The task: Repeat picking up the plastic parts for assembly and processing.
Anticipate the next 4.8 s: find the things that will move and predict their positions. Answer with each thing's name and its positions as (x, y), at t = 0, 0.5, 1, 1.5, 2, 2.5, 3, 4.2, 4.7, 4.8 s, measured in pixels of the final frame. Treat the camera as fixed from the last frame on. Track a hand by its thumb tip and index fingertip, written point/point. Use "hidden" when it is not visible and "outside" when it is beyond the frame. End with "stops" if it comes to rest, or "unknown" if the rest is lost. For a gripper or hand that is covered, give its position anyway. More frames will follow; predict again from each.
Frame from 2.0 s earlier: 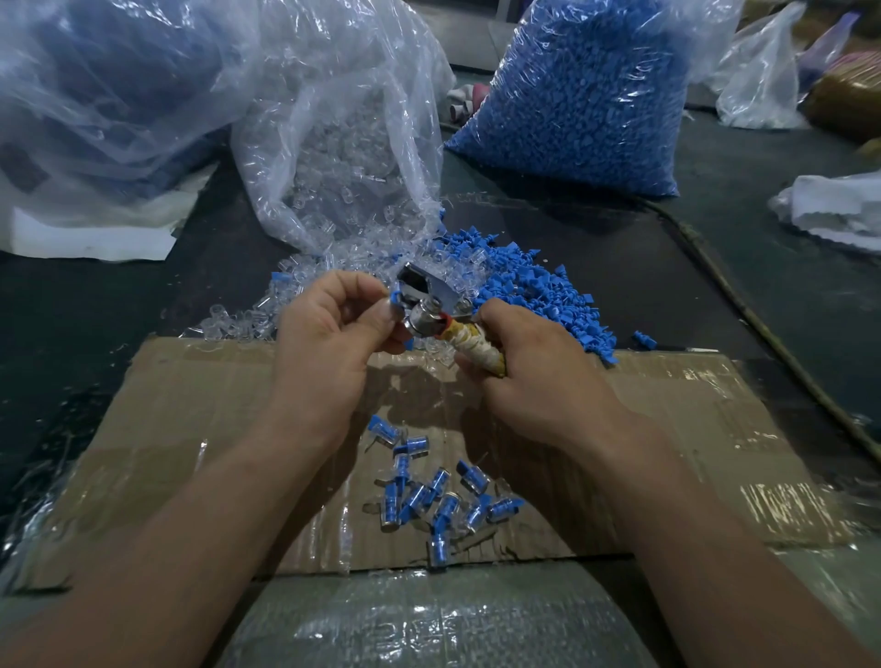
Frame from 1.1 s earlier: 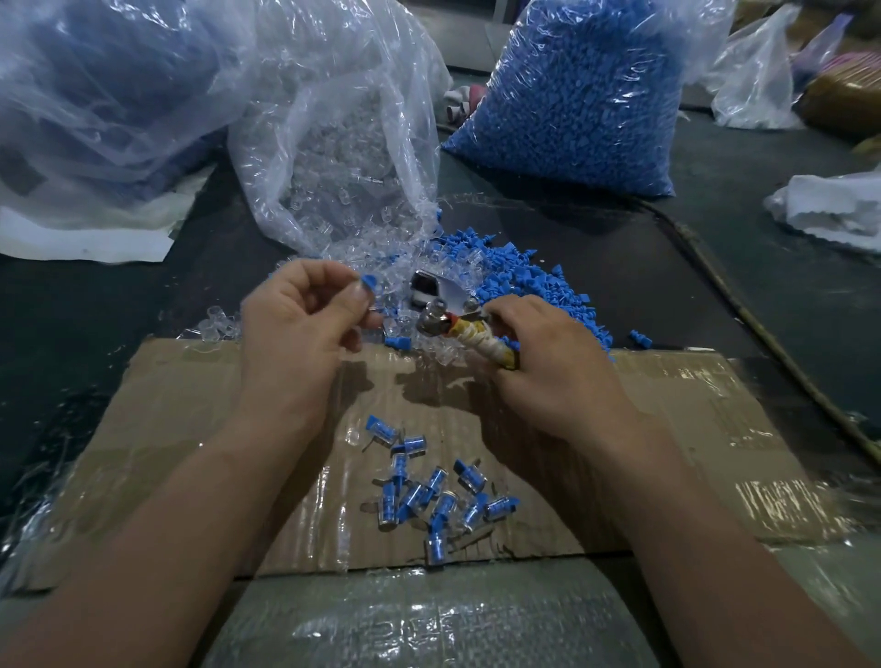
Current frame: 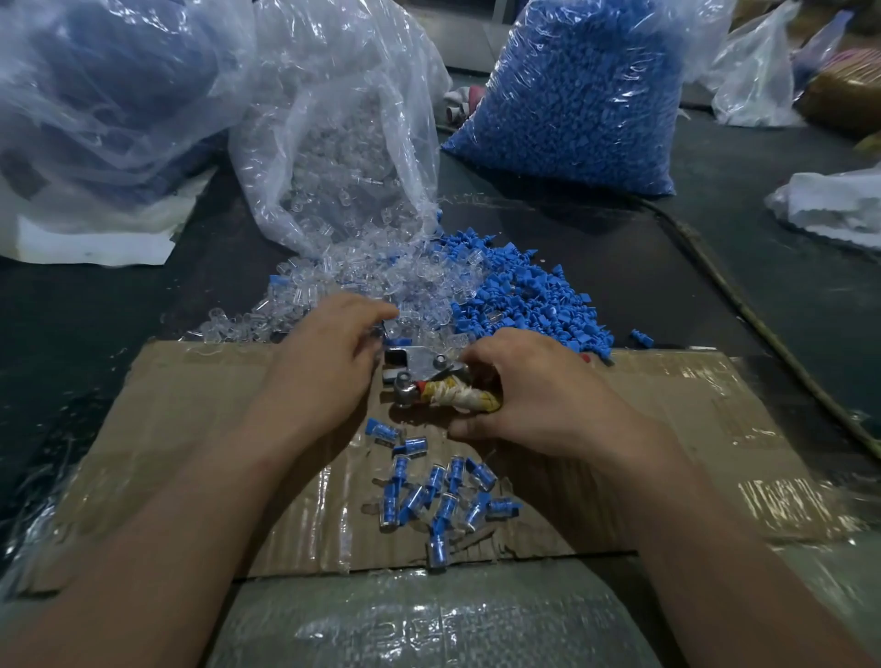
metal pliers with yellow wrapped handle: (440, 390) (438, 391) (440, 394) (457, 391) stops
small blue plastic insert: (396, 342) (396, 342) (409, 340) (424, 338) (441, 335) (445, 323) (441, 329) (445, 339) (439, 350) (439, 348)
small clear plastic cap: hidden hidden hidden (379, 321) (431, 333) (427, 325) (432, 333) (436, 342) (433, 350) (432, 348)
left hand: (374, 330)/(398, 292) (386, 336)/(398, 299) (389, 338)/(395, 328) (369, 311)/(381, 311) (438, 337)/(437, 341) (425, 328)/(433, 307) (442, 344)/(441, 329) (432, 359)/(440, 344) stops
right hand: (432, 429)/(446, 364) (427, 444)/(452, 359) (426, 441)/(453, 365) (445, 425)/(473, 365) (433, 341)/(443, 336) (451, 324)/(459, 312) (431, 335)/(445, 331) (445, 341)/(437, 313) (439, 353)/(432, 319) (432, 357)/(429, 321)

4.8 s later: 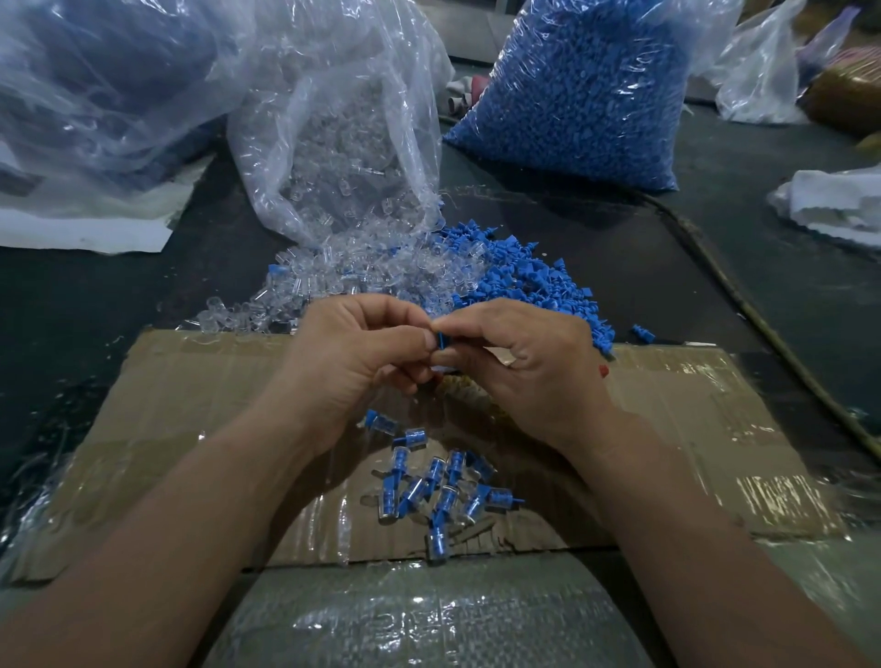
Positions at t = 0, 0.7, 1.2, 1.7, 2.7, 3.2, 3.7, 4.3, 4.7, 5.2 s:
metal pliers with yellow wrapped handle: (463, 387) (464, 388) (482, 341) (477, 318) (467, 333) (488, 322) (473, 342) (449, 388) (464, 385) (469, 389)
small blue plastic insert: (440, 340) (417, 312) (400, 301) (402, 289) (402, 299) (434, 328) (465, 463) stops
left hand: (438, 353)/(438, 341) (414, 323)/(409, 311) (395, 315)/(396, 304) (397, 303)/(398, 295) (394, 305)/(403, 301) (423, 331)/(426, 330) (463, 428)/(474, 421) (367, 311)/(396, 286) (379, 325)/(399, 281) (366, 317)/(384, 274)
right hand: (433, 350)/(431, 313) (475, 432)/(478, 354) (492, 357)/(501, 344) (470, 347)/(487, 318) (462, 354)/(470, 343) (490, 346)/(494, 326) (475, 359)/(481, 321) (426, 433)/(457, 356) (440, 423)/(467, 347) (486, 317)/(503, 327)

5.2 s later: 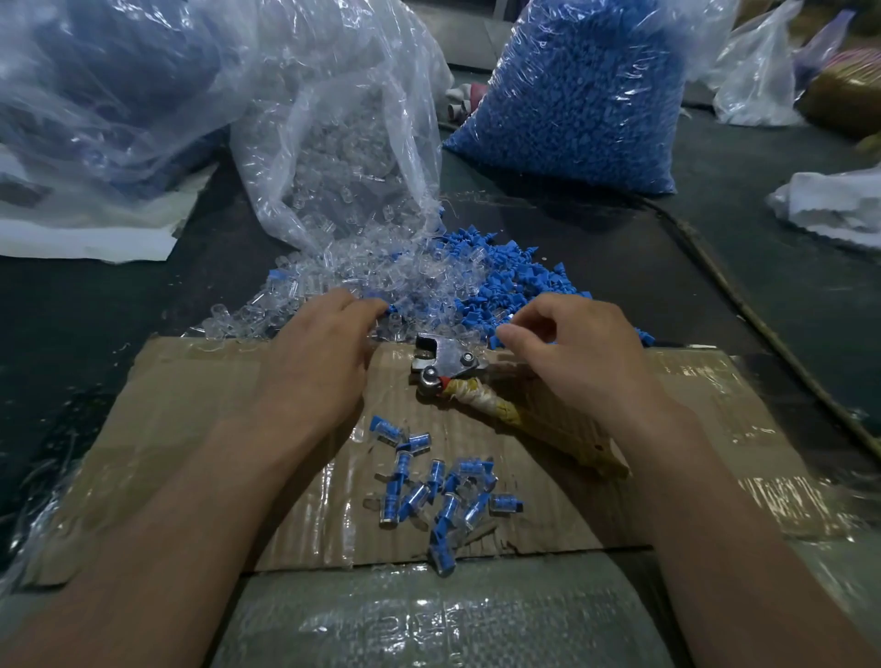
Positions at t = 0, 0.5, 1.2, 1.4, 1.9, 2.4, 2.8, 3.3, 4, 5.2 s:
small clear plastic cap: hidden (386, 305) (406, 314) (404, 315) (413, 328) (429, 328) (431, 330) (436, 343) (436, 343) hidden
small blue plastic insert: hidden hidden (494, 325) (502, 308) (462, 310) (439, 324) (440, 328) (444, 342) (444, 342) (414, 320)
left hand: (369, 323)/(386, 280) (387, 306)/(400, 281) (413, 325)/(404, 324) (410, 324)/(394, 309) (414, 347)/(409, 321) (432, 338)/(440, 312) (437, 344)/(438, 325) (436, 351)/(444, 345) (439, 358)/(437, 346) (412, 335)/(410, 326)
right hand: (487, 322)/(504, 332) (494, 327)/(497, 311) (485, 321)/(490, 324) (496, 312)/(486, 302) (457, 321)/(458, 308) (438, 328)/(439, 322) (424, 335)/(430, 295) (432, 355)/(429, 319) (439, 350)/(430, 321) (489, 425)/(485, 358)

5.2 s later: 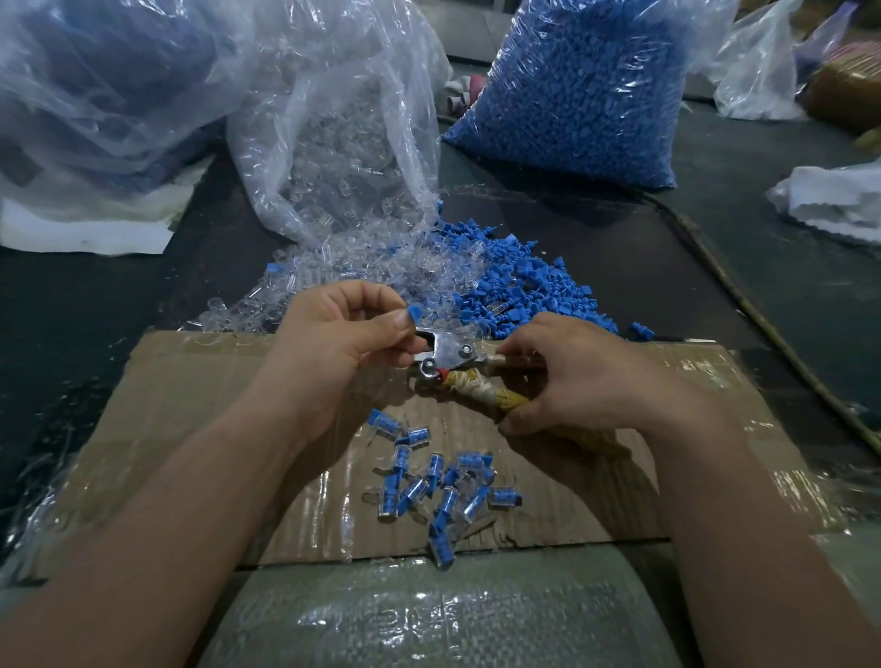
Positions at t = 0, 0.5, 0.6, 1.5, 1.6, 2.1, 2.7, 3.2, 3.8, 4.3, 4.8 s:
metal pliers with yellow wrapped handle: (471, 383) (480, 352) (483, 327) (466, 324) (465, 326) (461, 328) (486, 373) (489, 389) (469, 393) stops
small blue plastic insert: (413, 314) (406, 303) (404, 299) (402, 292) (401, 294) (397, 295) (462, 365) (477, 469) stops
small clear plastic cap: hidden hidden hidden hidden hidden hidden hidden hidden hidden (394, 334) (403, 312)
left hand: (411, 329)/(409, 320) (403, 318)/(401, 308) (398, 315)/(397, 303) (397, 304)/(400, 294) (397, 305)/(400, 298) (393, 305)/(395, 298) (446, 371)/(457, 357) (490, 434)/(488, 412) (382, 325)/(402, 265) (395, 326)/(398, 319) (412, 317)/(402, 313)
right hand: (488, 419)/(484, 353) (508, 362)/(504, 348) (497, 347)/(504, 328) (458, 351)/(477, 338) (457, 353)/(477, 339) (454, 354)/(474, 339) (461, 404)/(489, 372) (459, 378)/(471, 347) (480, 375)/(485, 368) (486, 376)/(496, 371) (519, 309)/(517, 304)

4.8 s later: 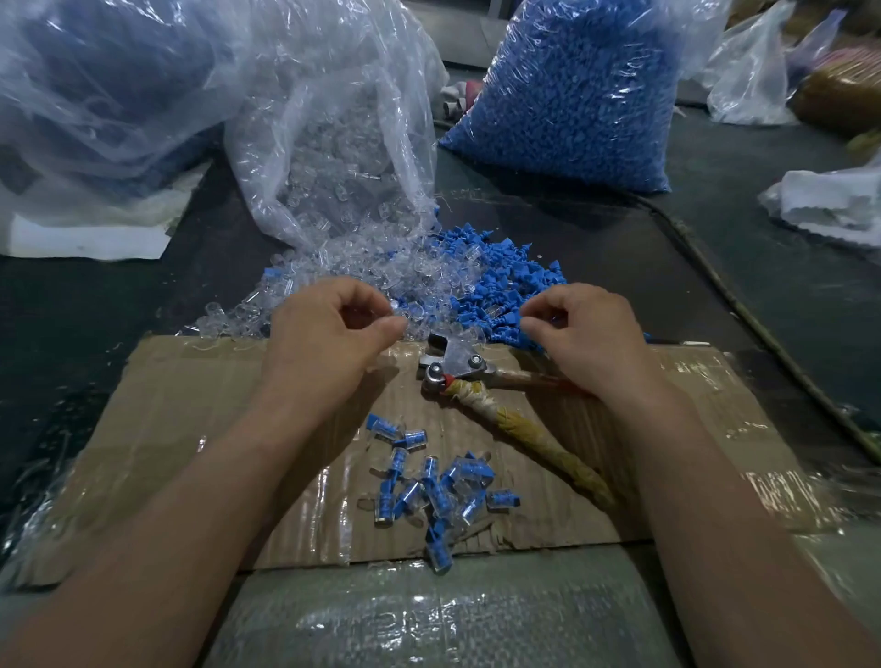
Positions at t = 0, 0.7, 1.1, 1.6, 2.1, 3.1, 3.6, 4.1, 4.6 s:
metal pliers with yellow wrapped handle: (472, 395) (472, 395) (472, 395) (472, 395) (472, 395) (472, 395) (472, 395) (472, 394) (483, 358)
small clear plastic cap: (399, 315) (397, 306) (414, 319) (433, 332) (424, 326) (434, 332) hidden hidden hidden
small blue plastic insert: hidden (493, 336) (465, 328) (446, 332) (434, 324) (442, 332) (426, 322) (416, 314) (404, 307)
left hand: (409, 321)/(398, 316) (392, 320)/(397, 304) (411, 326)/(410, 318) (433, 331)/(449, 304) (432, 340)/(432, 322) (435, 349)/(435, 330) (422, 333)/(419, 325) (410, 326)/(407, 314) (401, 319)/(399, 309)
right hand: (515, 312)/(513, 306) (491, 327)/(489, 325) (460, 330)/(470, 333) (439, 341)/(452, 344) (424, 336)/(418, 298) (444, 335)/(430, 307) (449, 341)/(449, 308) (481, 439)/(483, 365) (502, 370)/(500, 359)

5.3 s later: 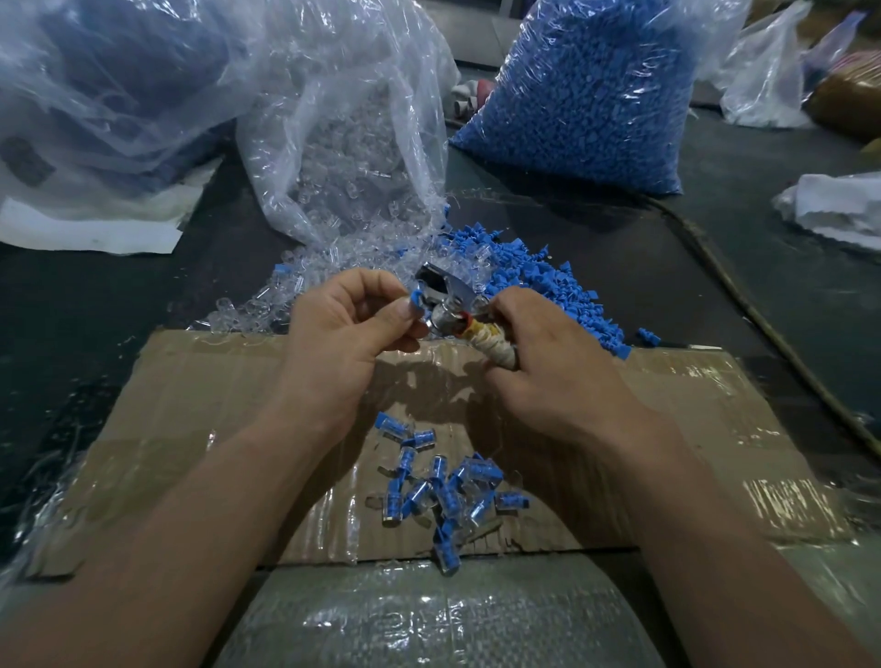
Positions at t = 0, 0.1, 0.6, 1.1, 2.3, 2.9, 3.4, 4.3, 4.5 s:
metal pliers with yellow wrapped handle: (480, 333) (481, 334) (481, 336) (488, 328) (469, 395) (468, 396) (477, 400) stops
small blue plastic insert: (416, 298) (416, 298) (415, 300) (397, 280) (444, 439) stops
small clear plastic cap: hidden hidden hidden hidden hidden (408, 338) (412, 310) (429, 317) (430, 317)
left hand: (416, 310)/(415, 302) (416, 311)/(414, 303) (415, 309)/(419, 307) (393, 292)/(396, 283) (405, 342)/(437, 273) (417, 337)/(407, 332) (405, 308)/(408, 302) (426, 325)/(430, 316) (427, 327)/(432, 317)
right hand: (471, 361)/(482, 331) (470, 361)/(479, 335) (469, 356)/(479, 346) (484, 347)/(480, 324) (455, 411)/(464, 353) (464, 382)/(474, 356) (528, 316)/(528, 318) (501, 333)/(493, 327) (499, 339)/(498, 334)

